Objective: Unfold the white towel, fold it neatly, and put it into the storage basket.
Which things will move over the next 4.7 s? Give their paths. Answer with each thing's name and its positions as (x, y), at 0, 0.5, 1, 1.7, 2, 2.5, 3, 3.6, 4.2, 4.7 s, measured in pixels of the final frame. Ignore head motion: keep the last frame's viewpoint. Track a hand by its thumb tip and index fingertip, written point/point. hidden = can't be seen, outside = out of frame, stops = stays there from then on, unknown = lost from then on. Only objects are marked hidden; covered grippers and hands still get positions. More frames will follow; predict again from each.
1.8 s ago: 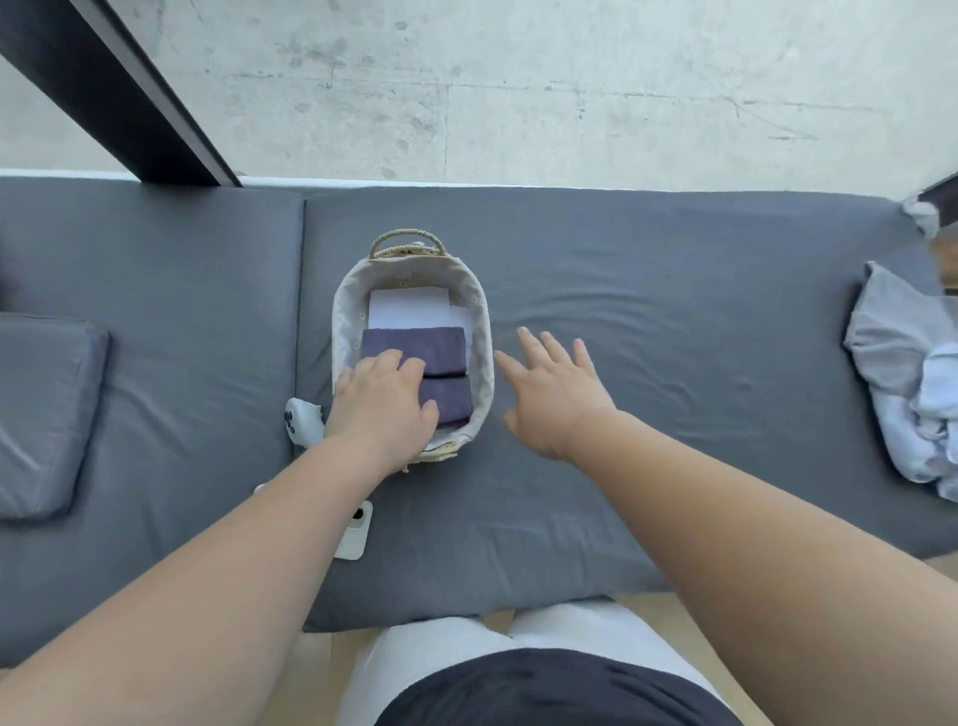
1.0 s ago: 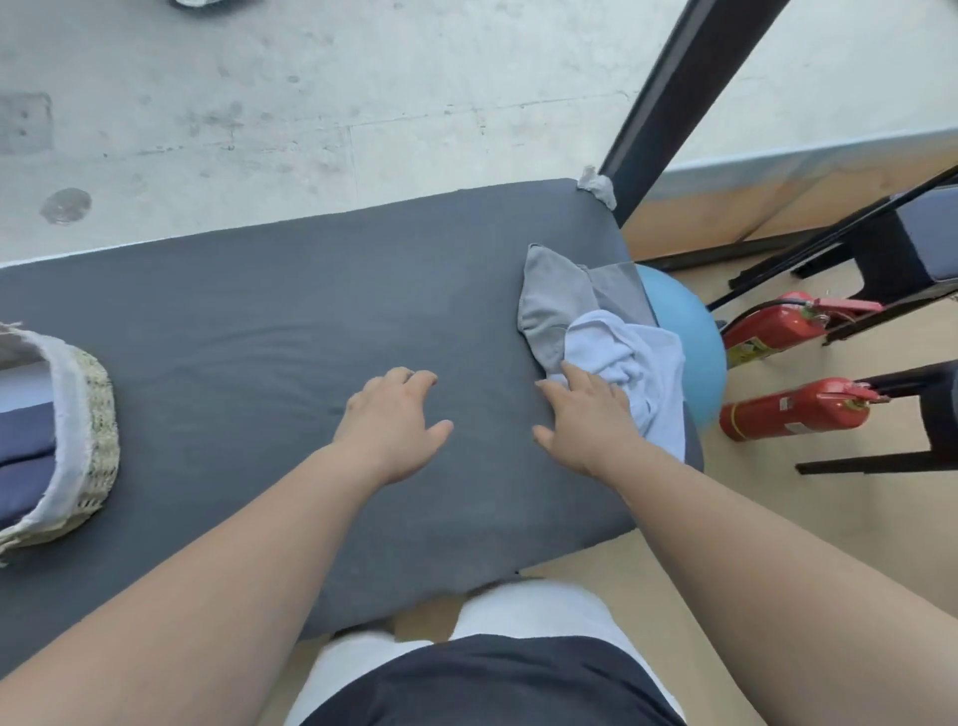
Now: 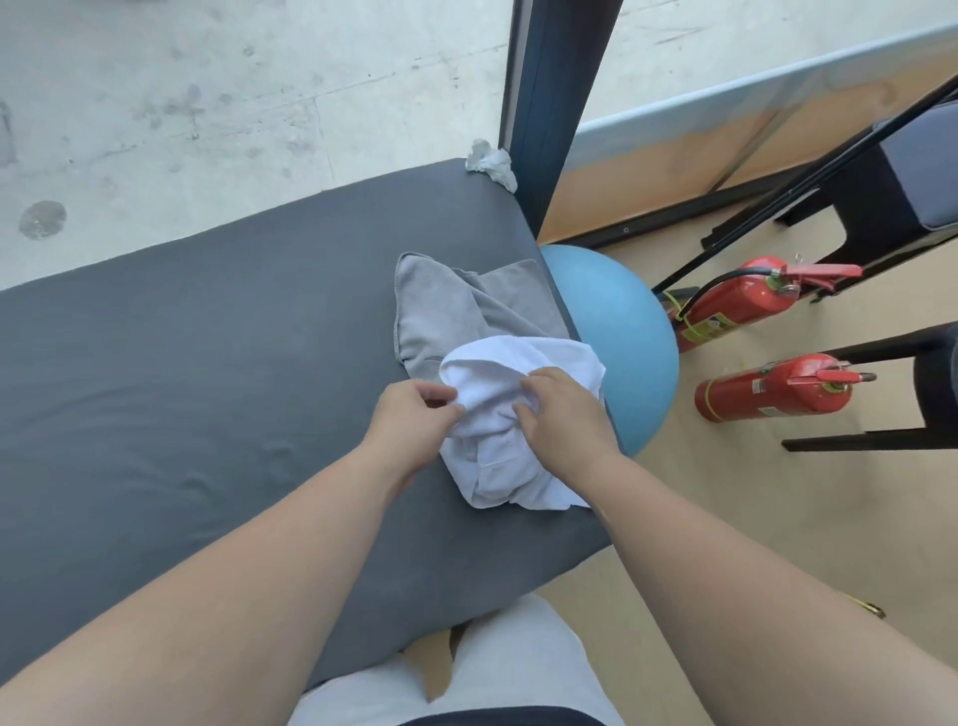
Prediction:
white towel: (512, 419) (450, 427) (312, 480) (178, 607) (211, 677) (270, 594) (276, 532) (270, 526) (283, 535) (276, 540)
left hand: (460, 405)/(458, 391) (343, 415)/(375, 376) (101, 560)/(67, 591) outside outside (48, 598)/(33, 623) (217, 553)/(168, 511) (196, 569)/(156, 528) (95, 635)/(74, 649) (68, 642)/(67, 656)
right hand: (522, 400)/(523, 386) (519, 370)/(489, 350) (373, 498)/(357, 479) (262, 628)/(251, 640) (288, 708)/outside (312, 493)/(328, 491) (280, 531)/(293, 465) (270, 555)/(286, 481) (180, 631)/(181, 545) (188, 656)/(178, 553)

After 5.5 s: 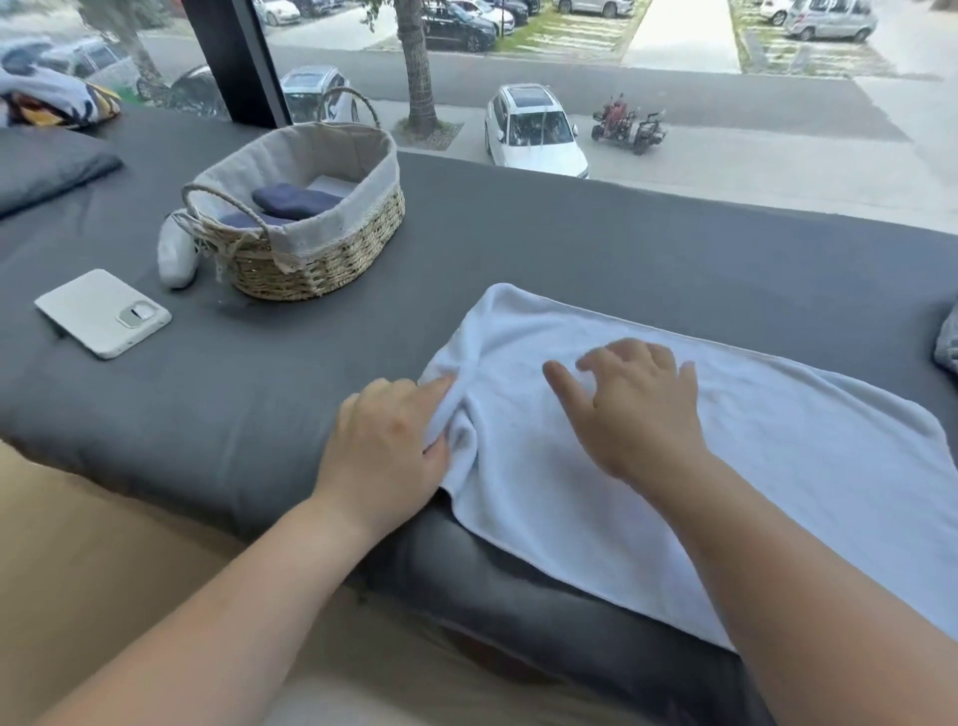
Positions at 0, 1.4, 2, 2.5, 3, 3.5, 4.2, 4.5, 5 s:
white towel: (659, 457) (614, 444) (616, 449) (675, 466) (684, 476) (696, 475) (710, 486) (715, 475) (565, 428)
left hand: (442, 428)/(449, 398) (351, 394)/(331, 396) (367, 412)/(345, 422) (605, 492)/(582, 497) (634, 504)/(618, 534) (838, 587)/(782, 552) (575, 537)/(495, 519) (549, 499)/(495, 511) (399, 458)/(353, 468)
right hand: (552, 361)/(569, 362) (438, 285)/(451, 278) (467, 285)/(445, 261) (646, 325)/(647, 297) (680, 353)/(677, 305) (772, 400)/(761, 373) (534, 355)/(543, 341) (538, 355)/(573, 373) (424, 338)/(455, 298)

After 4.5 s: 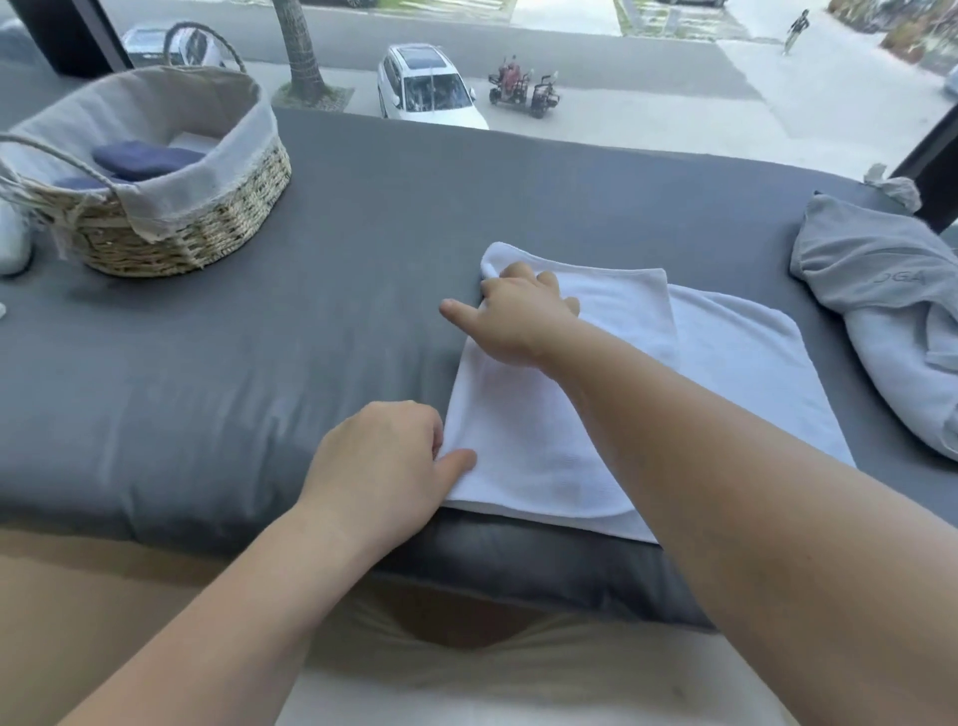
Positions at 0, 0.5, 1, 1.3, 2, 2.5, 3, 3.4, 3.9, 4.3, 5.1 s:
white towel: (621, 392) (482, 370) (471, 373) (479, 374) (526, 368) (536, 364) (541, 379) (554, 382) (544, 378) (548, 383) (528, 382)
left hand: (473, 439)/(420, 459) (313, 425)/(260, 442) (551, 480)/(513, 450) (521, 469)/(513, 468) (661, 442)/(646, 462) (669, 426)/(645, 448) (705, 493)/(670, 512) (605, 344)/(568, 335) (568, 405)/(486, 311) (527, 339)/(487, 281) (487, 281)/(471, 247)
right hand: (448, 302)/(487, 320) (323, 295)/(354, 252) (513, 300)/(518, 278) (519, 309)/(513, 290) (634, 312)/(621, 257) (652, 308)/(640, 244) (667, 362)/(662, 311) (585, 320)/(614, 274) (555, 387)/(583, 309) (581, 421)/(610, 340) (606, 288)/(607, 271)

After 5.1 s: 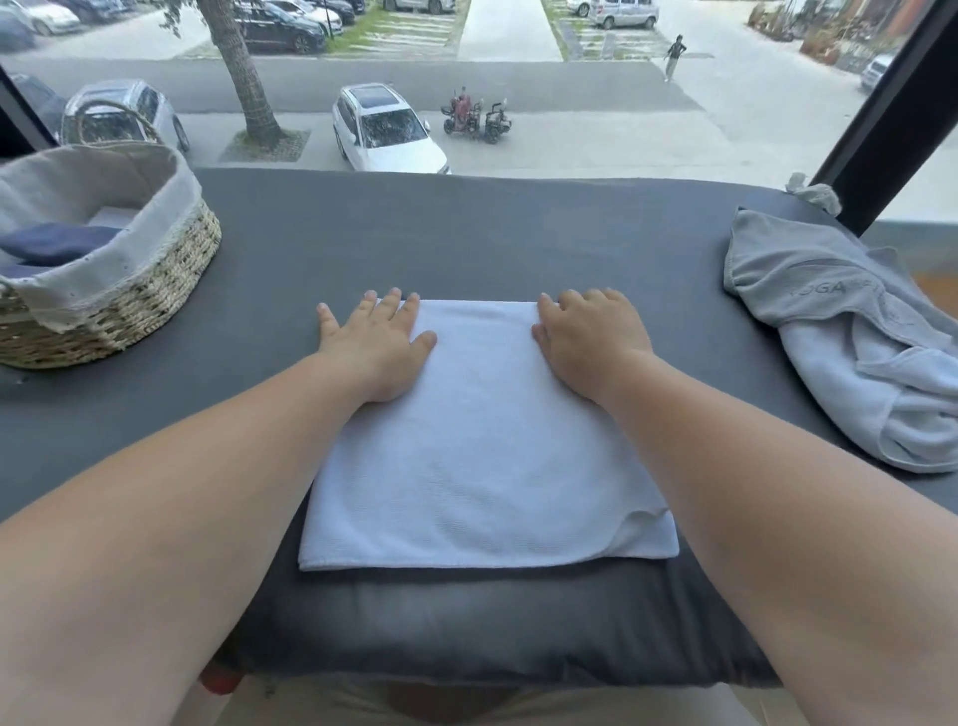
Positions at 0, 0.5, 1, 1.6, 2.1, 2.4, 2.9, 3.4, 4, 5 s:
white towel: (482, 427) (478, 425) (491, 383) (493, 429) (497, 446) (503, 467) (504, 481) (505, 478) (515, 475) (516, 474)
left hand: (428, 330)/(410, 295) (396, 297)/(404, 293) (384, 259)/(394, 257) (349, 418)/(353, 414) (349, 503)/(363, 495) (348, 530)/(365, 528) (416, 465)/(379, 504) (469, 488)/(427, 397) (454, 490)/(399, 392) (380, 450)/(368, 398)
right hand: (547, 325)/(549, 305) (561, 320)/(547, 315) (567, 260)/(571, 254) (612, 429)/(616, 426) (643, 486)/(637, 485) (669, 521)/(652, 523) (607, 497)/(641, 504) (507, 484)/(519, 401) (492, 415)/(511, 343) (458, 486)/(503, 394)

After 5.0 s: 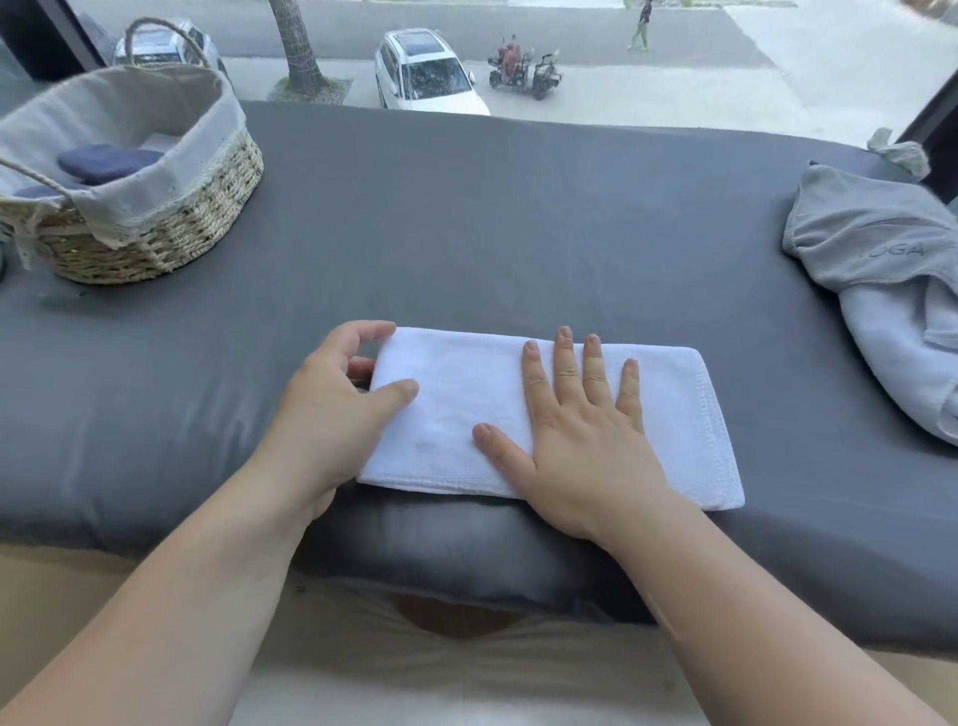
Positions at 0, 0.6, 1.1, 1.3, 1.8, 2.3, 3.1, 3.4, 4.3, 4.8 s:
white towel: (542, 416) (498, 381) (566, 392) (573, 393) (577, 398) (573, 399) (538, 377) (533, 368) (557, 392) (544, 408)
left hand: (408, 381)/(399, 330) (359, 338)/(376, 265) (636, 365)/(635, 304) (646, 363)/(654, 319) (639, 436)/(563, 320) (636, 446)/(555, 318) (484, 357)/(540, 301) (493, 342)/(498, 299) (533, 445)/(544, 390) (550, 488)/(543, 389)
right hand: (483, 421)/(534, 338) (477, 399)/(526, 326) (652, 407)/(651, 344) (673, 400)/(656, 341) (624, 361)/(633, 306) (577, 386)/(591, 324) (552, 488)/(538, 385) (527, 493)/(517, 394) (608, 492)/(582, 467) (565, 443)/(580, 341)

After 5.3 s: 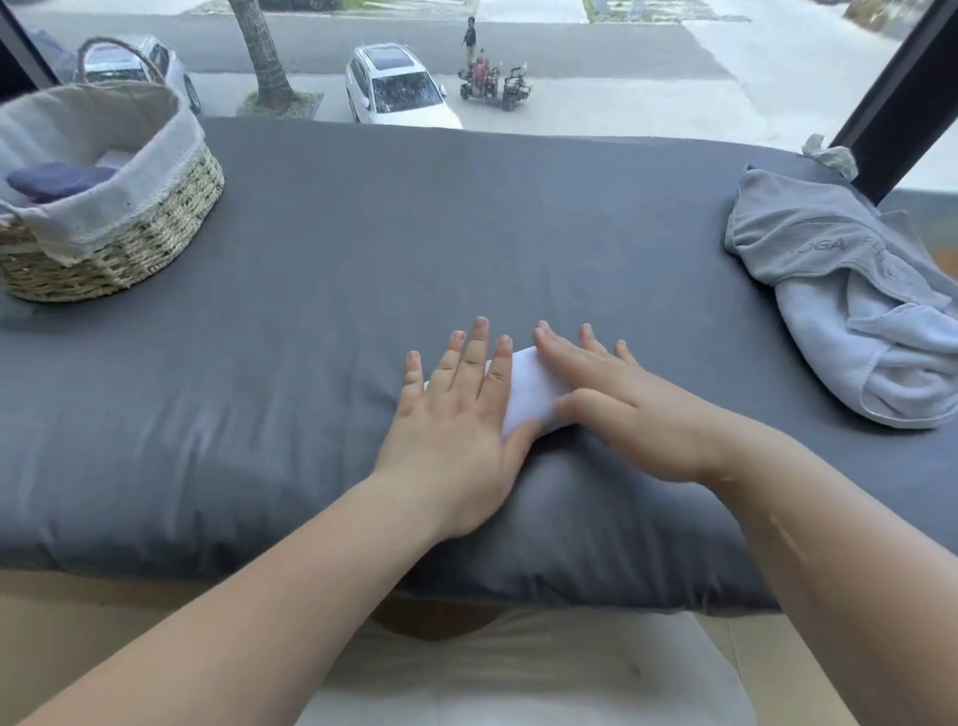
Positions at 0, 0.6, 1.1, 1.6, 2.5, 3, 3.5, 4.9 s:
white towel: (512, 392) (509, 397) (515, 407) outside outside outside (83, 93) (128, 142)
left hand: (533, 412)/(500, 334) (513, 410)/(490, 334) (519, 427)/(489, 392) outside outside outside (37, 101)/(49, 87) (91, 164)/(110, 143)
right hand: (552, 394)/(540, 323) (528, 368)/(541, 303) (520, 400)/(521, 336) outside outside outside (114, 96)/(97, 86) (96, 168)/(164, 152)

